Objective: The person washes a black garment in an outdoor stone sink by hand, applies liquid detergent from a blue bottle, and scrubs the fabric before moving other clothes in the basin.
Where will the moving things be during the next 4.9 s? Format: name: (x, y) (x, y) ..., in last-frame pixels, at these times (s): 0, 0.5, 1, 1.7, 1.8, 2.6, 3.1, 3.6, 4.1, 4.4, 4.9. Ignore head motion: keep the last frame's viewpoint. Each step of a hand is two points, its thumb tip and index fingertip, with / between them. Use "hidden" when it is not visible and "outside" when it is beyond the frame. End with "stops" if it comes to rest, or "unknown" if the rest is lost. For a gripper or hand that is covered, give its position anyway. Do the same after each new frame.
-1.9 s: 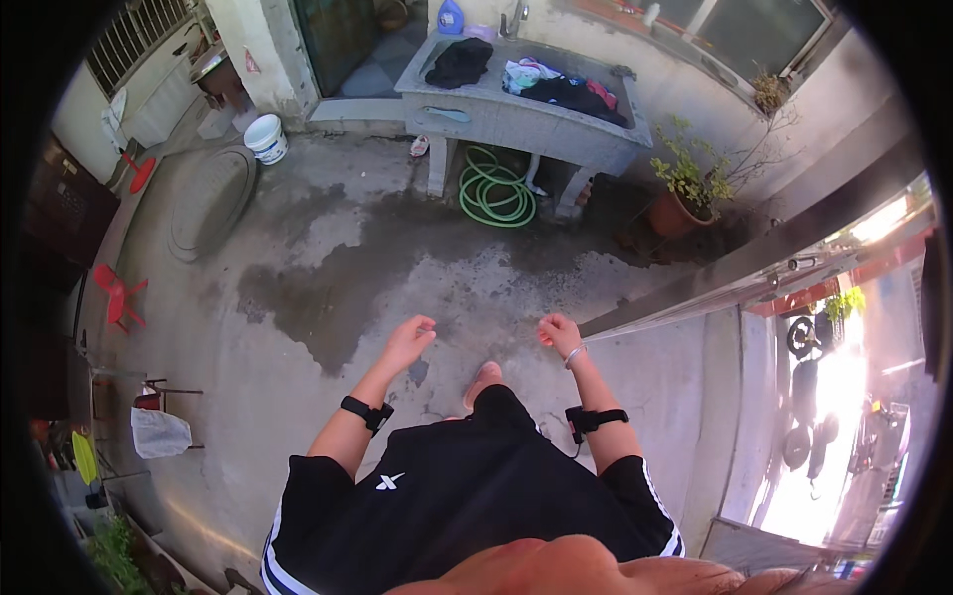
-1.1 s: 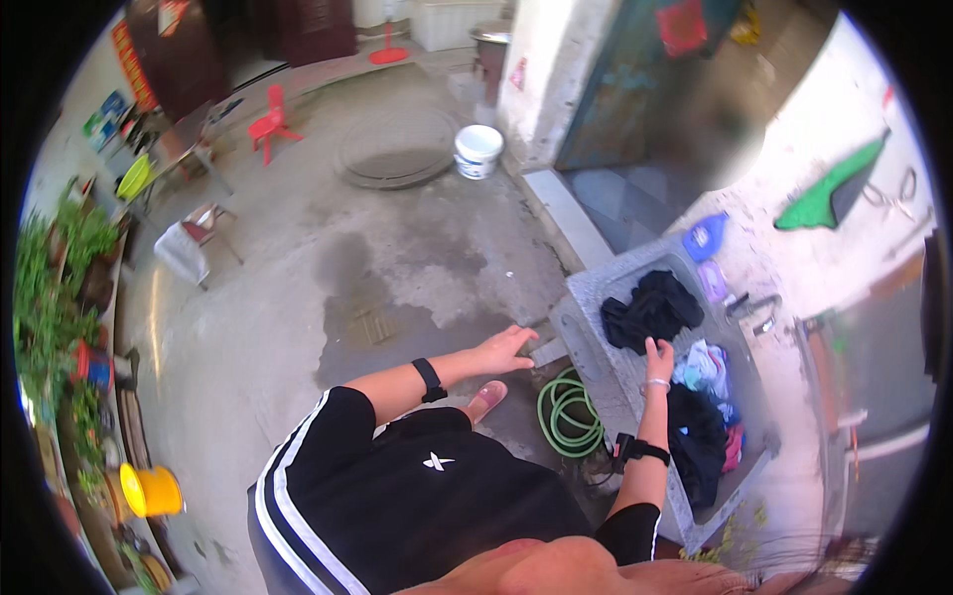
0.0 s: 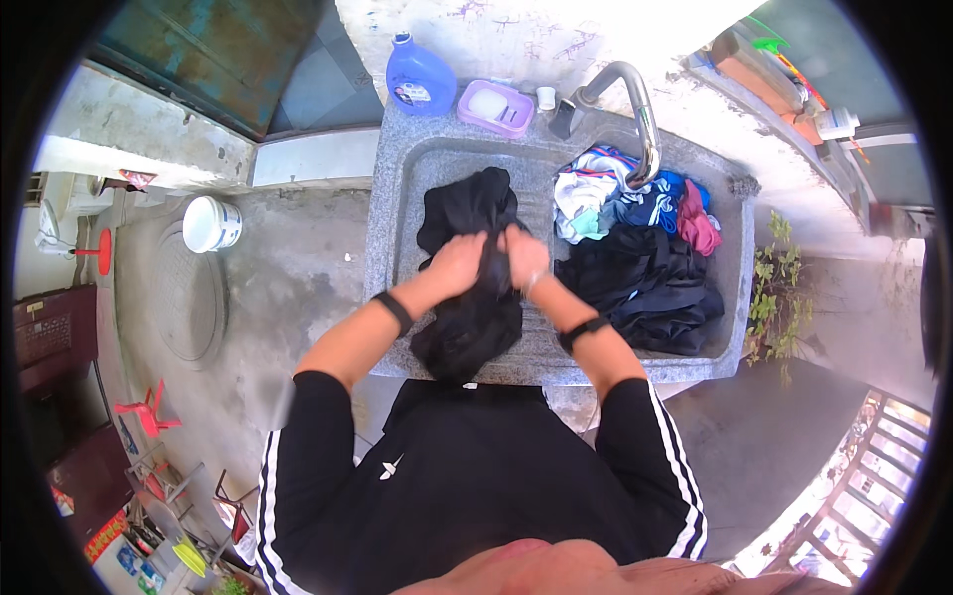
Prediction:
black garment: (471, 275) (480, 235) (496, 222) (479, 276) (485, 270) (507, 314) (512, 360) (518, 246) (576, 191) (575, 178) (577, 180)
curved metal swivel faucet: (631, 86) (631, 86) (631, 86) (631, 86) (631, 86) (631, 86) (631, 86) (631, 86) (627, 96) (608, 117) (606, 117)
left hand: (477, 265)/(482, 238) (478, 252)/(482, 232) (489, 262)/(488, 224) (422, 233)/(418, 205) (436, 248)/(431, 213) (367, 219)/(386, 212) (379, 217)/(388, 198) (471, 255)/(485, 219) (520, 233)/(538, 211) (530, 229)/(549, 204) (535, 232)/(551, 209)
right hand: (500, 245)/(512, 243) (499, 242)/(507, 230) (510, 229)/(512, 221) (532, 240)/(554, 218) (516, 253)/(539, 228) (556, 246)/(574, 224) (557, 212)/(561, 195) (575, 173)/(588, 152) (565, 142)/(555, 115) (557, 144)/(542, 128) (558, 145)/(538, 122)

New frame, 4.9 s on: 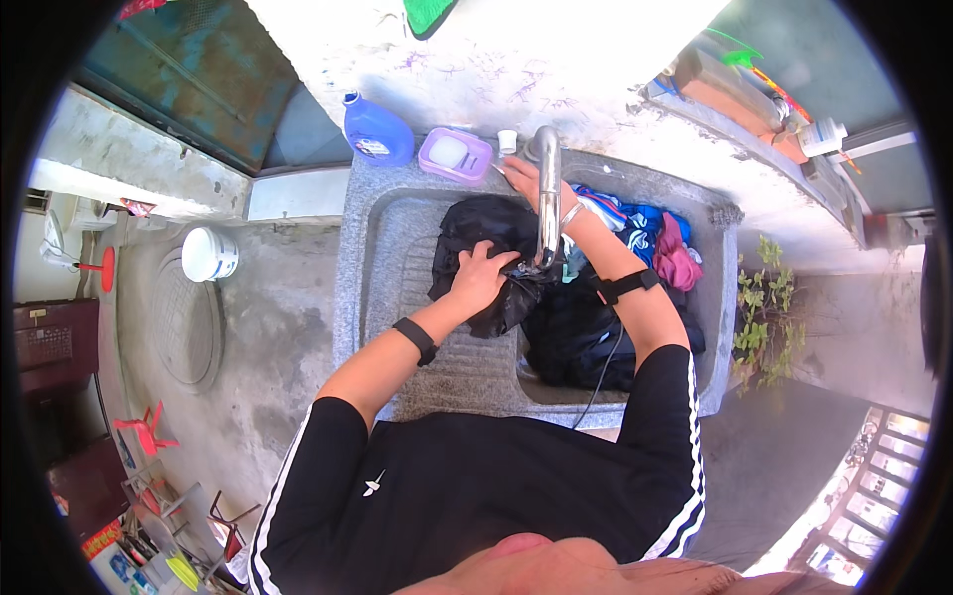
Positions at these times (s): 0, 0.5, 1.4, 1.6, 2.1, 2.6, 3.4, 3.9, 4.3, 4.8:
black garment: (491, 250) (486, 244) (487, 246) (485, 248) (482, 251) (489, 260) (411, 298) (437, 296) (441, 320) (410, 302)
curved metal swivel faucet: (548, 164) (548, 164) (548, 164) (548, 164) (548, 164) (577, 140) stops
left hand: (500, 279)/(515, 255) (505, 281)/(520, 259) (510, 283)/(522, 259) (512, 284)/(524, 260) (508, 287)/(521, 262) (477, 303)/(492, 290) (393, 311)/(395, 277) (411, 278)/(425, 255) (387, 329)/(382, 315) (354, 270)/(371, 239)
right hand: (521, 189)/(498, 167) (509, 191)/(503, 167) (510, 188)/(501, 168) (513, 189)/(504, 172) (503, 193)/(504, 175) (536, 178)/(535, 161) (439, 303)/(440, 294) (458, 312)/(487, 299) (503, 355)/(516, 350) (434, 375)/(464, 373)

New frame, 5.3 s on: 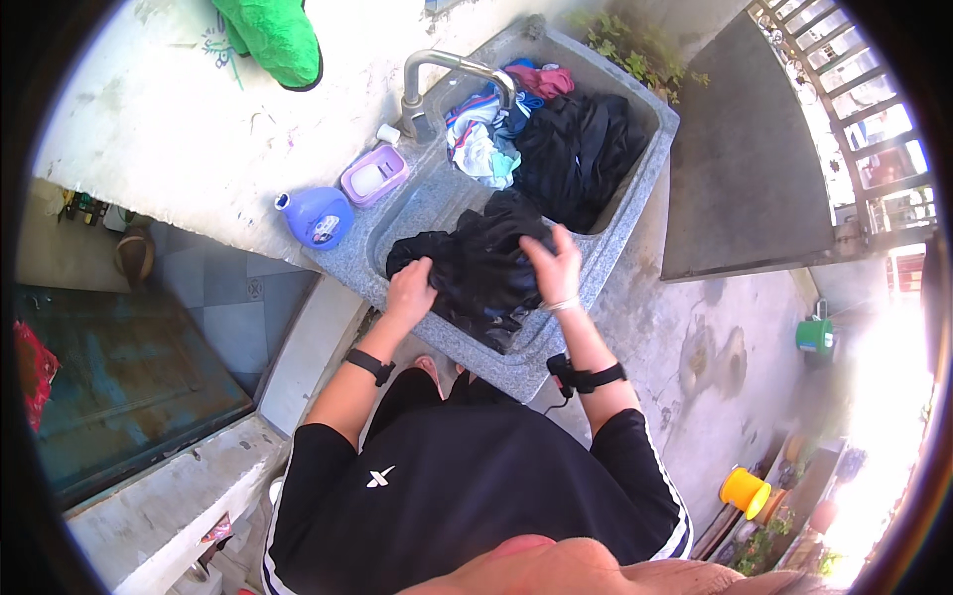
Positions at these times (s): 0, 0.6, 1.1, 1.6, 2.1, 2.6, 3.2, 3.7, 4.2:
black garment: (479, 265) (480, 271) (477, 255) (469, 264) (480, 249) (472, 267) (484, 215) (531, 105) (466, 220)
left hand: (426, 285)/(424, 267) (387, 301)/(399, 258) (458, 279)/(462, 260) (386, 289)/(399, 282) (368, 261)/(362, 257) (398, 261)/(379, 233) (421, 259)/(391, 217) (495, 178)/(464, 149) (418, 190)/(445, 178)
right hand: (525, 243)/(535, 240) (577, 283)/(591, 275) (598, 217)/(594, 221) (566, 254)/(579, 243) (656, 199)/(654, 189) (540, 296)/(551, 287) (572, 144)/(574, 129) (669, 5)/outside (495, 277)/(524, 217)

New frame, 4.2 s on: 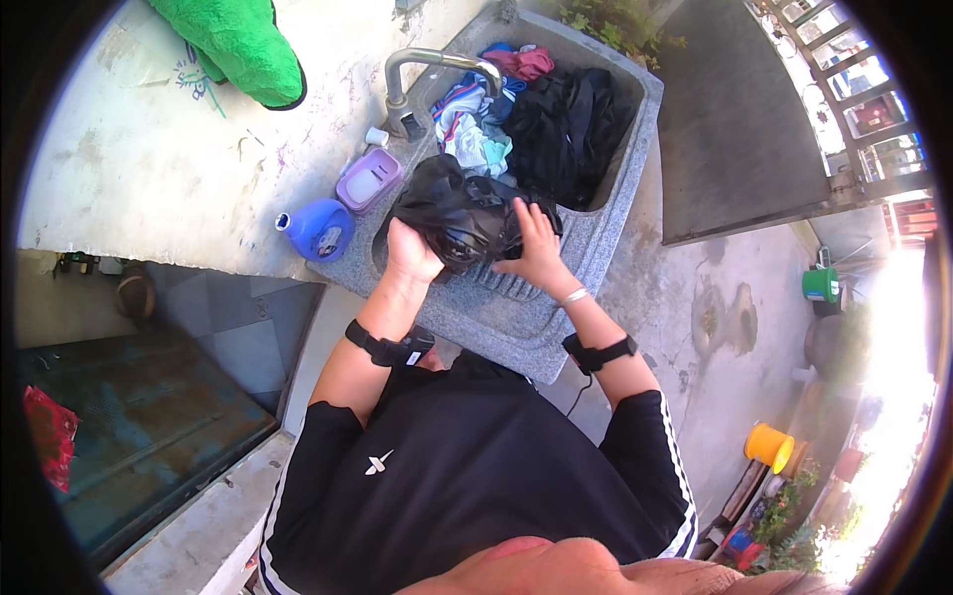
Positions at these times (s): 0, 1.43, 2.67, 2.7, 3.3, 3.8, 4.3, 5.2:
black garment: (468, 213) (444, 252) stops
blue detergent bottle: (319, 229) (319, 229) (317, 231) (318, 230) (441, 221) (551, 254) (566, 255) (562, 250)
left hand: (417, 191)/(443, 175) (475, 308)/(470, 277) (434, 305)/(427, 282) (433, 304)/(426, 282) (420, 281)/(417, 264) (442, 247)/(460, 242) (448, 251)/(466, 247) (446, 255)/(464, 252)
right hand: (503, 265)/(524, 203) (458, 272)/(463, 255) (340, 237)/(315, 202) (341, 238)/(318, 203) (461, 245)/(470, 192) (563, 274)/(576, 242) (579, 276)/(581, 250) (575, 250)/(574, 240)

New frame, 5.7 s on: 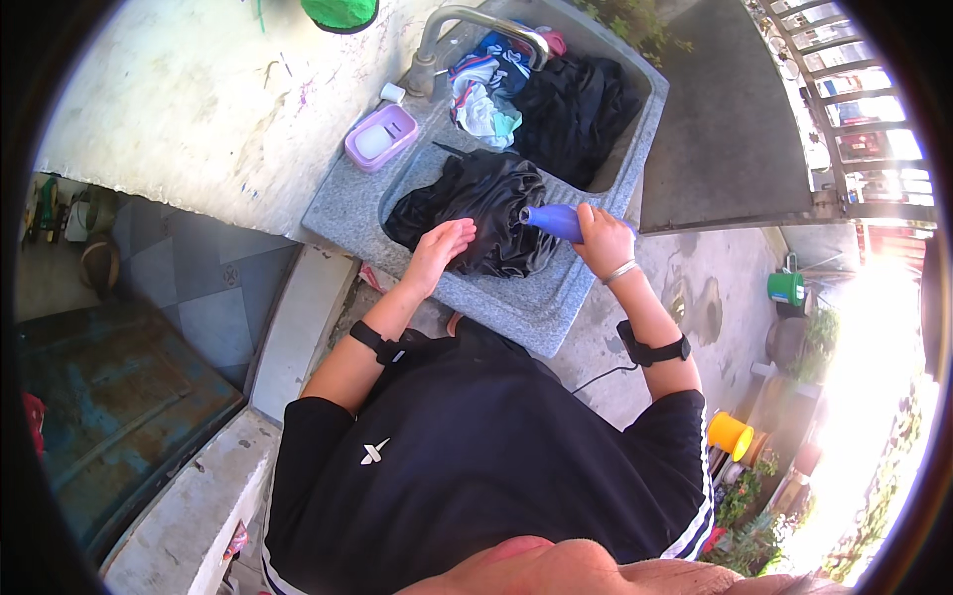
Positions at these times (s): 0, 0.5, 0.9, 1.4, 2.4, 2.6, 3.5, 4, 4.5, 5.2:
black garment: (476, 211) (476, 211) (476, 211) (471, 219) (525, 226) (521, 211) (516, 205) (542, 204) (511, 215) (520, 223)
blue detergent bottle: (572, 223) (481, 173) (322, 194) (323, 197) (335, 197) stops
left hand: (455, 223)/(471, 222) (408, 221)/(414, 210) (368, 233)/(317, 209) (360, 219)/(303, 212) (497, 154)/(519, 176) (503, 127)/(522, 141) (495, 189)/(517, 201) (483, 139)/(491, 141) (505, 204)/(518, 204) (480, 193)/(502, 203)
right hand: (576, 240)/(583, 216) (484, 192)/(516, 157) (333, 218)/(352, 176) (495, 243)/(510, 227) (529, 163)/(527, 173) (528, 202)/(519, 201) (475, 219)/(489, 230) (588, 202)/(581, 193) (533, 177)/(539, 180) (497, 167)/(505, 181)

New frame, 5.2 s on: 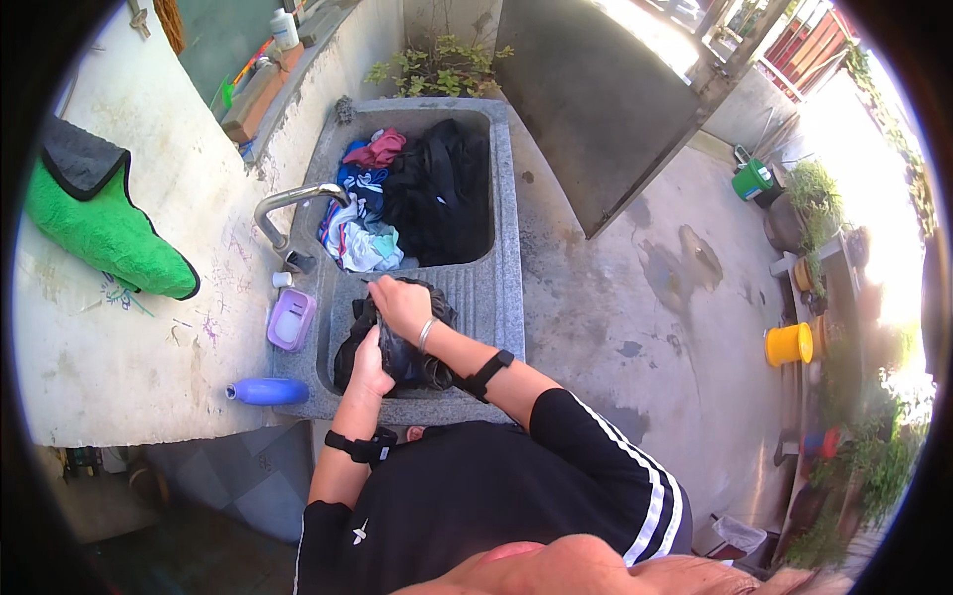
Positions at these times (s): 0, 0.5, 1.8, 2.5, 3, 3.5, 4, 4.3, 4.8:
black garment: (402, 339) (396, 325) (391, 324) (398, 317) (386, 332) (406, 300) (409, 328) stops
left hand: (381, 323)/(402, 320) (335, 291)/(348, 286) (364, 316)/(387, 308) (371, 313)/(372, 304) (378, 318)/(399, 318) (379, 311)/(362, 287) (328, 305)/(340, 303) (319, 310)/(327, 303) (321, 317)/(322, 314)
right hand: (373, 299)/(388, 305) (422, 294)/(420, 288) (357, 338)/(375, 335) (431, 283)/(424, 281) (385, 352)/(389, 339) (429, 200)/(422, 211) (482, 259)/(485, 259) (456, 322)/(455, 303) (493, 264)/(494, 262)

